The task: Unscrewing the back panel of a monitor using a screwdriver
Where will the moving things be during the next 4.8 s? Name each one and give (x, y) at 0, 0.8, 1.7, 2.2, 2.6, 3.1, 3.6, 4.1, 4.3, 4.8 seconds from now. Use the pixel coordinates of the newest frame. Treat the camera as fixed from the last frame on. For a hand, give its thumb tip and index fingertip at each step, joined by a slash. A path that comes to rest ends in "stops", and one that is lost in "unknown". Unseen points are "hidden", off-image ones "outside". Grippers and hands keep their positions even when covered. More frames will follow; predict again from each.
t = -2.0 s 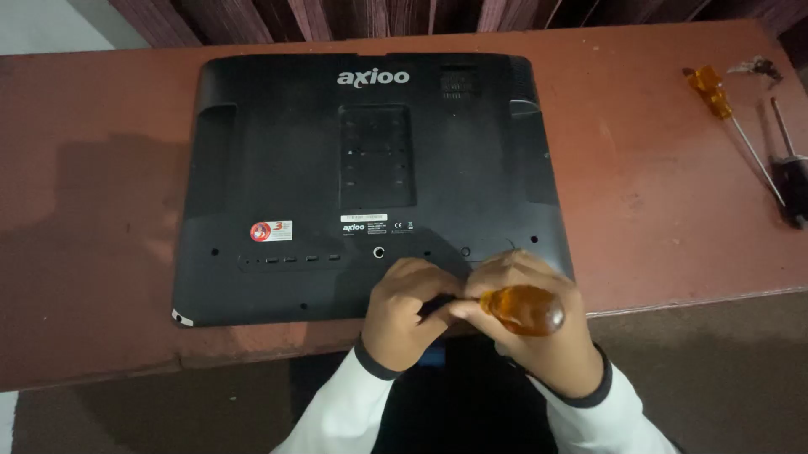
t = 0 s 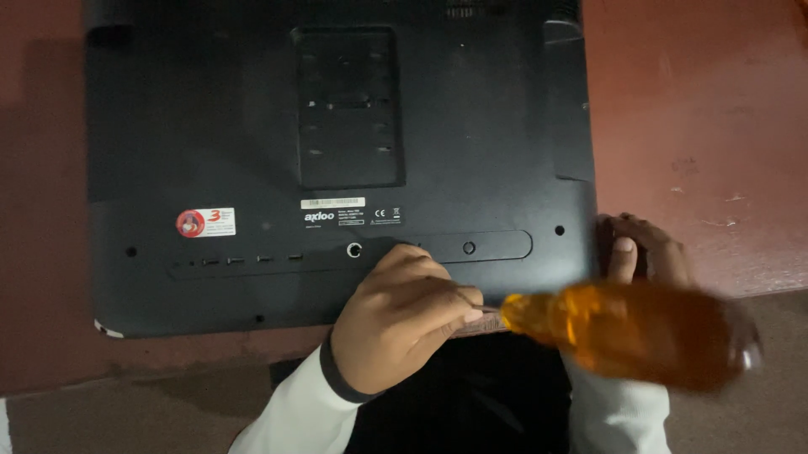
long screwdriver with amber handle: (574, 323) (549, 310) (551, 305) (588, 311) outside outside outside (748, 297) outside outside
left hand: (465, 295)/(469, 316) (454, 320)/(475, 328) (466, 319)/(448, 322) (472, 321)/(474, 302) (509, 326)/(485, 263) (545, 313)/(516, 231) (551, 306)/(516, 229) (719, 350)/(694, 252) outside outside
right hand: (619, 237)/(606, 235) (512, 362)/(470, 312) (482, 347)/(476, 329) unknown

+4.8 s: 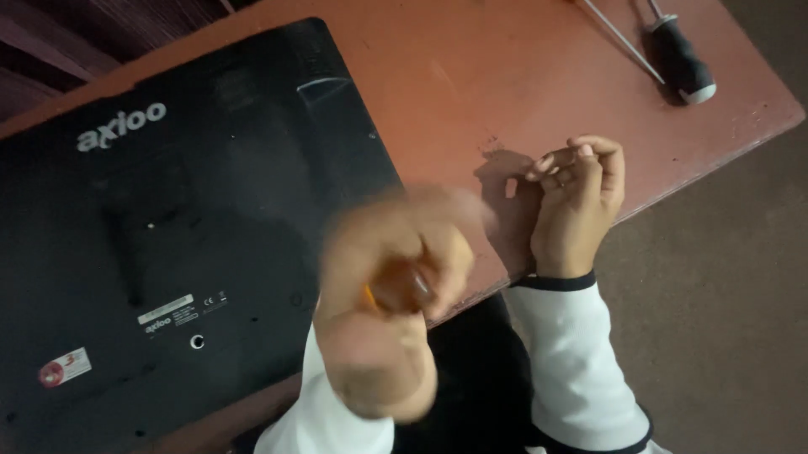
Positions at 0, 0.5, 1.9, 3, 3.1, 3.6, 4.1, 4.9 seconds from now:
long screwdriver with amber handle: (394, 289) (400, 258) (410, 416) (412, 312) (417, 327) (372, 292) (316, 278) (402, 256)
left hand: (385, 345)/(475, 247) (398, 297)/(451, 207) (456, 381)/(466, 369) (481, 316)/(462, 310) (477, 310)/(458, 314) (451, 292)/(405, 306) (415, 271)/(398, 303) (446, 289)/(438, 275)
right hand: (583, 148)/(576, 151) (563, 147)/(555, 149) (575, 144)/(579, 107) (557, 146)/(543, 147) (553, 146)/(544, 146) (543, 145)/(534, 149) (537, 151)/(530, 145) (538, 150)/(530, 145)

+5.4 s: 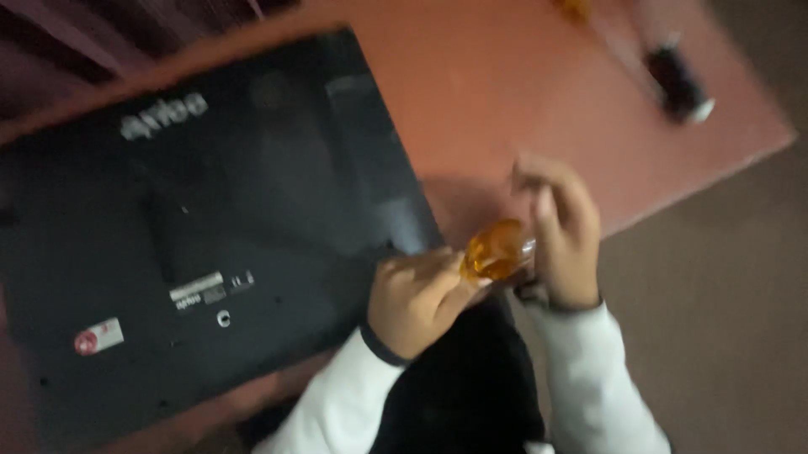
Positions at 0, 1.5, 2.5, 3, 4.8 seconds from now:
long screwdriver with amber handle: (486, 259) (482, 227) (294, 224) outside outside
left hand: (485, 269)/(456, 280) (463, 277)/(451, 274) (406, 264)/(398, 268) outside (44, 444)/(47, 445)
right hand: (536, 187)/(523, 159) (560, 127)/(547, 114) (430, 269)/(437, 269) (87, 422)/(92, 407) (394, 246)/(395, 217)

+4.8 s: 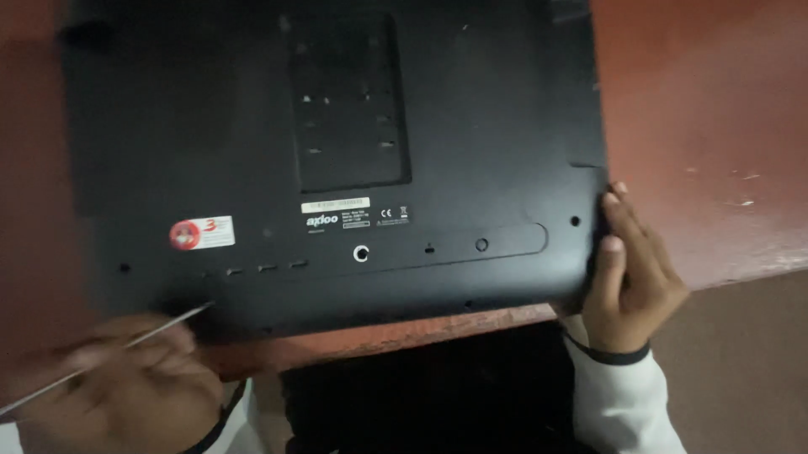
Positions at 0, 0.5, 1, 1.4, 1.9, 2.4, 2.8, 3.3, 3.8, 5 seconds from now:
long screwdriver with amber handle: (69, 376) (413, 362) (557, 347) (508, 323) (450, 294) (591, 276) (579, 288) (476, 245) (278, 245) outside
left hand: (124, 344)/(123, 344) (485, 301)/(457, 317) (471, 304)/(482, 324) (461, 315)/(452, 333) (489, 307)/(480, 302) (498, 304)/(486, 297) (506, 308)/(489, 304) (502, 298)/(475, 313) (473, 290)/(463, 295) outside

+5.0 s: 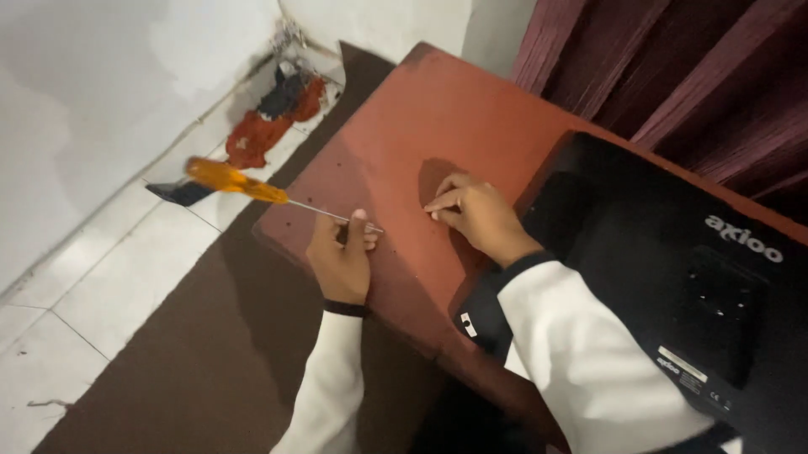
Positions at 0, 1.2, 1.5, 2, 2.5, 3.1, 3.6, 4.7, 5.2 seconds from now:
long screwdriver with amber handle: (271, 194) (389, 273) (426, 282) (529, 277) (512, 290) (522, 272) (485, 254) (454, 283) (452, 278)
left hand: (356, 210)/(355, 228) (472, 303)/(457, 310) (481, 315)/(466, 316) (491, 311)/(476, 322) (487, 318)/(472, 326) (483, 315)/(487, 306) (488, 310)/(486, 293) (479, 314)/(458, 333) (478, 315)/(468, 305)
right hand: (431, 215)/(427, 212) (502, 210)/(492, 205) (501, 212)/(489, 209) (554, 260)/(529, 195) (521, 343)/(481, 271) (482, 305)/(475, 301) (491, 294)/(494, 289) (485, 307)/(474, 309) (482, 297)/(466, 284)

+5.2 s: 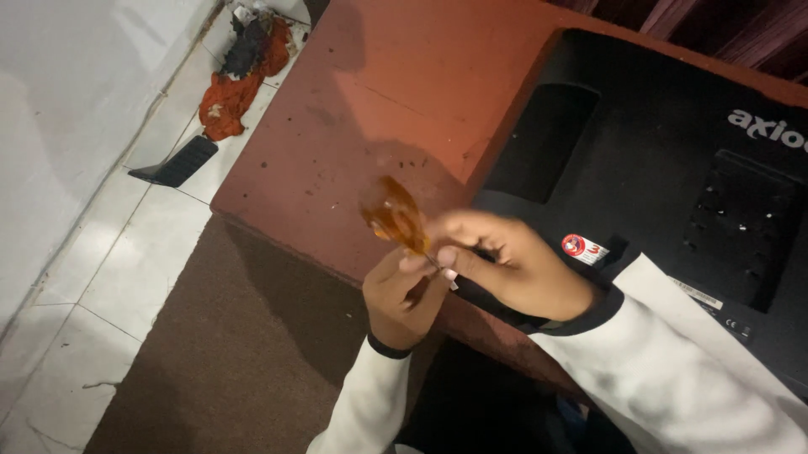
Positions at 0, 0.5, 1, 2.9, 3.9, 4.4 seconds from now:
long screwdriver with amber handle: (408, 232) (305, 222) (256, 235) hidden outside outside
left hand: (446, 267)/(436, 257) (418, 256)/(427, 272) (386, 245)/(388, 242) (732, 273)/(652, 302) outside outside
right hand: (436, 251)/(417, 239) (460, 198)/(446, 175) (434, 259)/(431, 255) outside outside outside

